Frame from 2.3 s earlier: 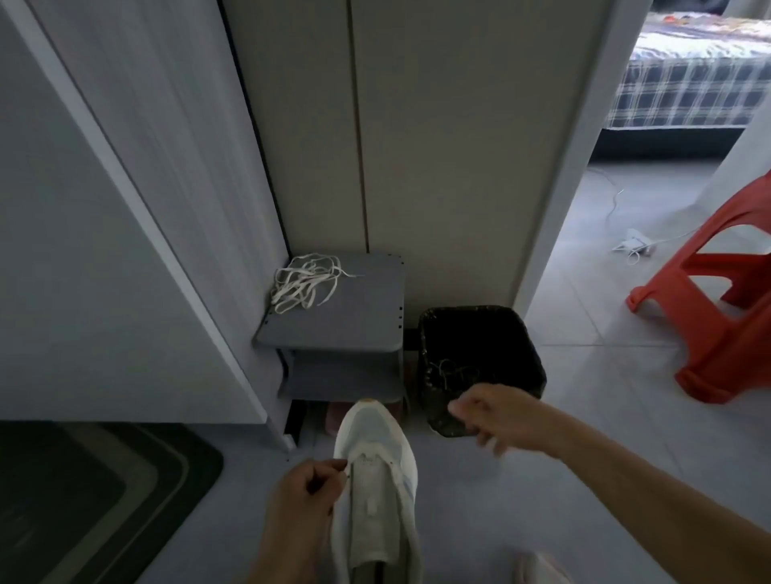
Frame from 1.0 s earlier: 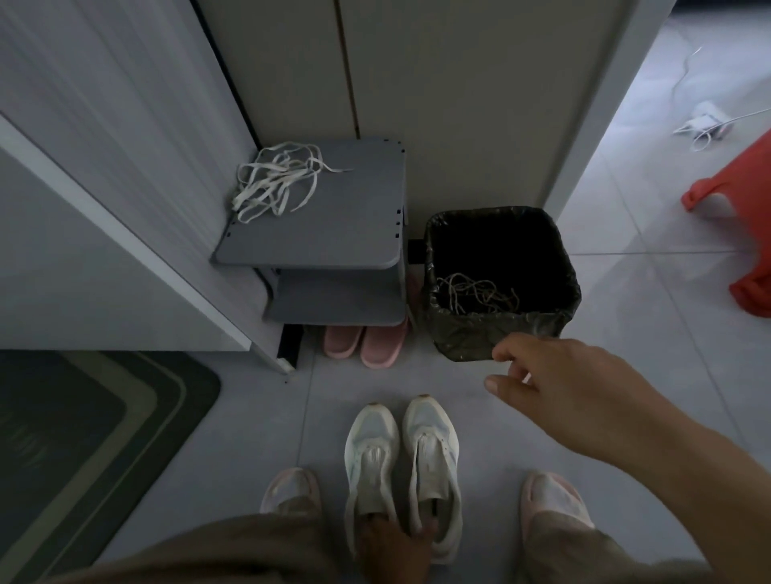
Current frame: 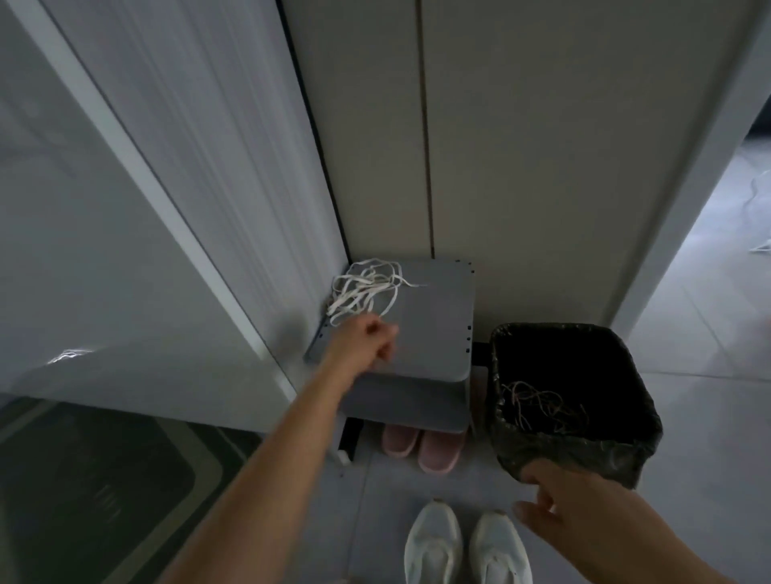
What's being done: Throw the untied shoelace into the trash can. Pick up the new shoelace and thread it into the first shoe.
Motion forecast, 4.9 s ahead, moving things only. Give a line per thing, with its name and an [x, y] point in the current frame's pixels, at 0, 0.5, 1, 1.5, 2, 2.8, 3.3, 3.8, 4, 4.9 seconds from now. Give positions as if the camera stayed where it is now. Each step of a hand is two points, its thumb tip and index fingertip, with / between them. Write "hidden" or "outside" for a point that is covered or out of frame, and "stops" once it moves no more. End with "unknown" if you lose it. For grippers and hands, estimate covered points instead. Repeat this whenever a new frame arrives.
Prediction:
white sneaker: [499, 556] [499, 556] [499, 556] [499, 556] [499, 556] [499, 556] [499, 556] [499, 556] [499, 556] outside
white flat shoelace: [359, 290] [364, 288] [310, 153] [490, 411] [491, 460] [535, 548] [548, 523] outside outside outside
left hand: [395, 336]/[394, 346] [336, 281]/[334, 284] [259, 54]/[264, 56] [416, 302]/[437, 287] [343, 398]/[348, 418] [516, 508]/[545, 527] [449, 490]/[458, 494] [483, 536]/[476, 541] [491, 583]/[470, 573] outside

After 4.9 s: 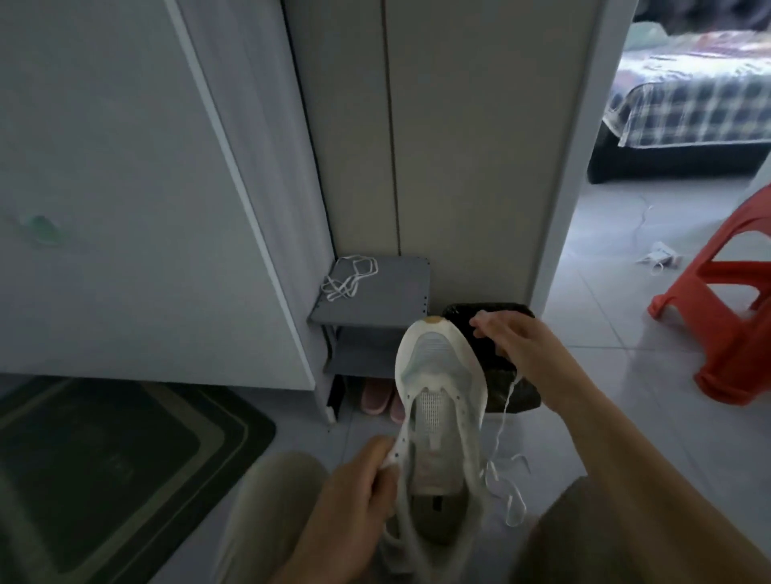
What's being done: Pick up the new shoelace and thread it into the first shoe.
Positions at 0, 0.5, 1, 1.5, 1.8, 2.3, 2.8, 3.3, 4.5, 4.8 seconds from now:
white sneaker: [438, 443] [435, 517] [427, 511] [429, 501] [432, 506] [431, 506] [433, 507] [432, 508] [434, 500] [440, 497]
white flat shoelace: [498, 446] [502, 471] [446, 447] [437, 442] [433, 443] [429, 442] [430, 443] [427, 447] [422, 438] [430, 434]
left hand: [401, 452]/[413, 454] [426, 583]/[414, 558] [426, 456]/[412, 436] [420, 440]/[411, 426] [425, 444]/[415, 418] [420, 445]/[411, 420] [417, 444]/[414, 426] [418, 445]/[413, 424] [423, 450]/[427, 428] [422, 448]/[423, 432]
right hand: [478, 315]/[470, 334] [436, 383]/[438, 378] [480, 443]/[459, 434] [459, 455]/[441, 443] [443, 440]/[439, 440] [439, 444]/[440, 450] [441, 443]/[440, 448] [441, 452]/[438, 449] [435, 432]/[429, 427] [437, 437]/[445, 432]

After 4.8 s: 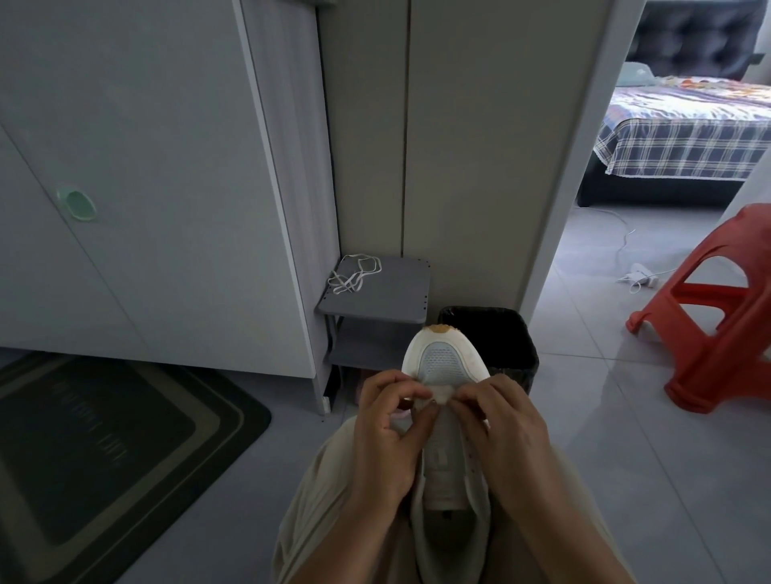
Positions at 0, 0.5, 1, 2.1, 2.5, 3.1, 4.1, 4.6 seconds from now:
white flat shoelace: [441, 399] [441, 398] [436, 402] [428, 393] [398, 420] [416, 384] [430, 338] [449, 317]
left hand: [439, 403]/[441, 389] [434, 400]/[434, 395] [438, 395]/[435, 391] [241, 343]/[234, 341] [339, 352]/[315, 330] [360, 348]/[358, 358] [416, 248]/[412, 245] [452, 217]/[452, 207]
right hand: [448, 400]/[454, 398] [454, 407]/[457, 404] [447, 409]/[453, 397] [520, 401]/[528, 409] [504, 397]/[507, 402] [511, 385]/[510, 387] [494, 279]/[487, 272] [446, 262]/[443, 266]

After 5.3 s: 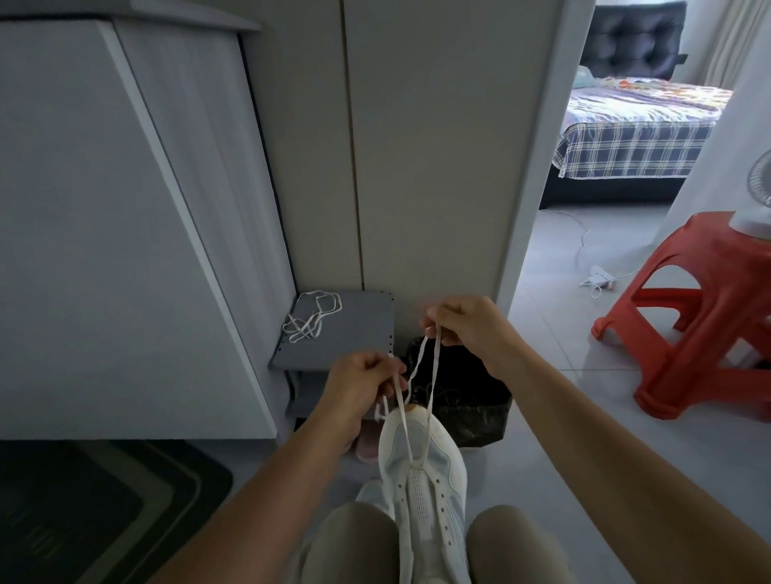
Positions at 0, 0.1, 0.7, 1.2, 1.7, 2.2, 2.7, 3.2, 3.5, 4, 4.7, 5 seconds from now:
white sneaker: [424, 503] [424, 503] [424, 503] [424, 503] [424, 503] [424, 503] [424, 503] [424, 503] [424, 503] [424, 503] [431, 529] [436, 532]
white flat shoelace: [416, 421] [418, 423] [407, 425] [430, 388] [463, 438] [432, 413] [356, 444] [396, 481] [410, 500] [420, 508] [435, 490] [436, 491]
left hand: [394, 362]/[404, 371] [385, 360]/[396, 368] [389, 318]/[399, 326] [410, 333]/[382, 296] [423, 357]/[426, 356] [392, 361]/[400, 374] [269, 444]/[271, 431] [342, 481]/[349, 480] [424, 537]/[435, 508] [426, 521]/[428, 481] [424, 496]/[428, 487] [429, 498]/[437, 499]
right hand: [430, 308]/[421, 320] [437, 314]/[427, 311] [431, 314]/[423, 307] [438, 312]/[423, 307] [438, 333]/[421, 316] [447, 370]/[447, 369] [481, 410]/[476, 430] [446, 468]/[445, 486] [408, 513]/[410, 545] [416, 512]/[421, 528] [443, 494]/[442, 484] [448, 500]/[443, 484]

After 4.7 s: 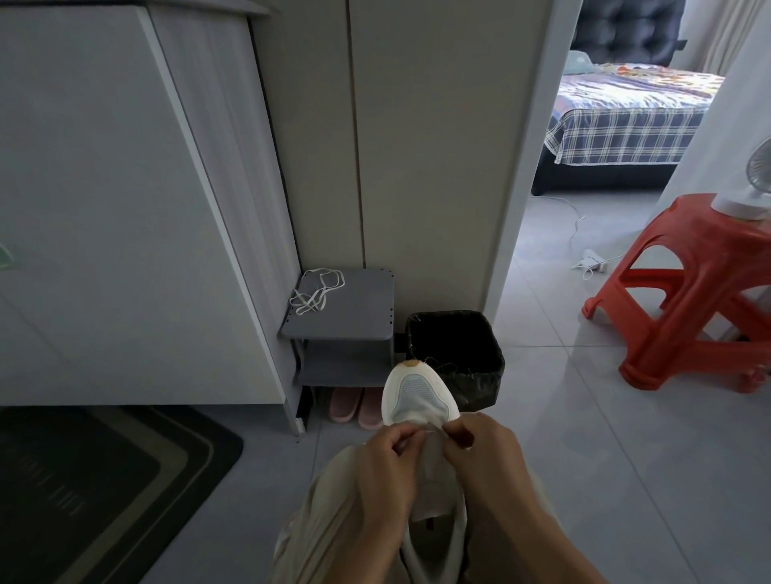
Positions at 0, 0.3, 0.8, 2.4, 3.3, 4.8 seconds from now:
white flat shoelace: [432, 426] [433, 427] [438, 432] [473, 431] [446, 430] [425, 422]
left hand: [423, 430]/[426, 423] [427, 433]/[434, 431] [435, 442]/[443, 444] [357, 441]/[366, 417] [398, 434]/[393, 439] [400, 421]/[400, 424]
right hand: [440, 430]/[438, 422] [444, 435]/[439, 423] [439, 436]/[436, 423] [680, 441]/[673, 442] [499, 426]/[498, 435] [444, 440]/[440, 425]

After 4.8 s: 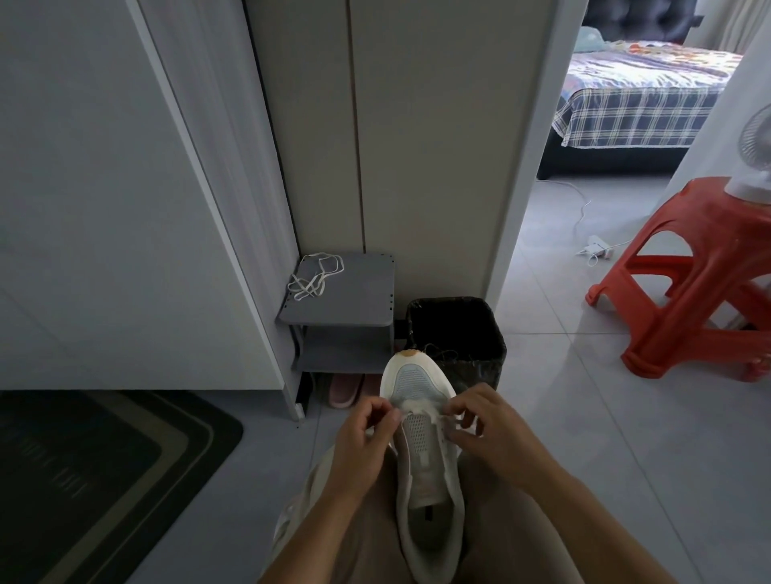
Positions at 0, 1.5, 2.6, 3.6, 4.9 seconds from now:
white flat shoelace: [424, 411] [440, 412] [433, 407] [417, 408] [406, 423]
left hand: [399, 410]/[398, 412] [427, 410]/[426, 406] [430, 395]/[420, 393] [408, 413]/[395, 414] [392, 473]/[392, 465]
right hand: [444, 429]/[440, 414] [439, 431]/[437, 406] [440, 402]/[441, 412] [435, 407]/[437, 411] [389, 436]/[379, 451]

